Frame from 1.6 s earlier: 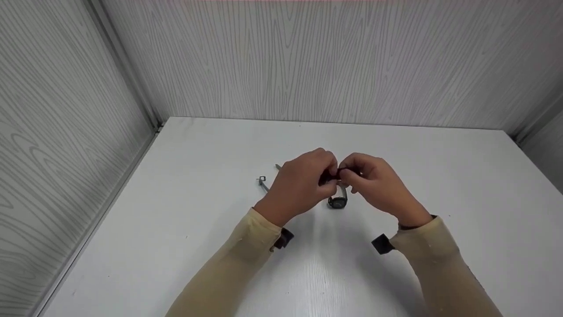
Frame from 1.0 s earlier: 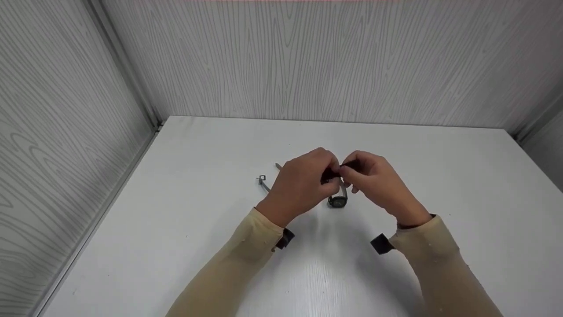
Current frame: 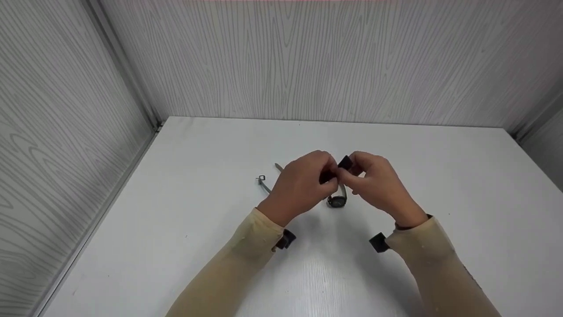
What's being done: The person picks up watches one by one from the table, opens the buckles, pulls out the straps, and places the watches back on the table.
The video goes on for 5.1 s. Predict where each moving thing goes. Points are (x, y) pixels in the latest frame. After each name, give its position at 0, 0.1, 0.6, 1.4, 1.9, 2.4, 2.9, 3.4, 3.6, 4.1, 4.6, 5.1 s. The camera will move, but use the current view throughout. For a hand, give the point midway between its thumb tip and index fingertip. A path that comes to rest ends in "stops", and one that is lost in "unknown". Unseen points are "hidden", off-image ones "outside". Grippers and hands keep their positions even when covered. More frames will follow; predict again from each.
large black round-faced watch: (329, 176) (329, 176) (329, 176) (329, 176) (328, 177) (330, 192) (326, 196) (326, 196) (326, 197) (328, 198) (330, 196) (333, 189)
right hand: (335, 171) (335, 171) (335, 171) (337, 170) (334, 169) (335, 167) (334, 173) (330, 168) (330, 168) (331, 168) (333, 165) (337, 158)

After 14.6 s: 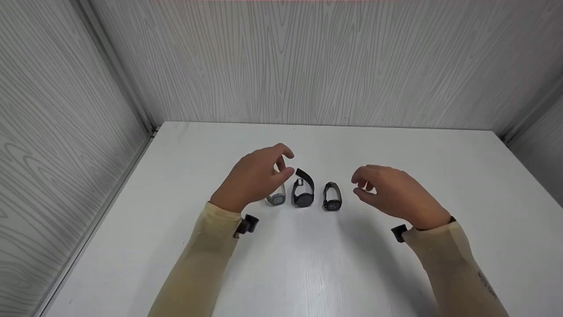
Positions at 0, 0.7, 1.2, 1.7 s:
small black digital watch: (332, 196) (332, 196) (337, 199) (338, 174)
left hand: (288, 161) (284, 181) (288, 188) (305, 195)
right hand: (351, 186) (341, 198) (341, 204) (340, 185)

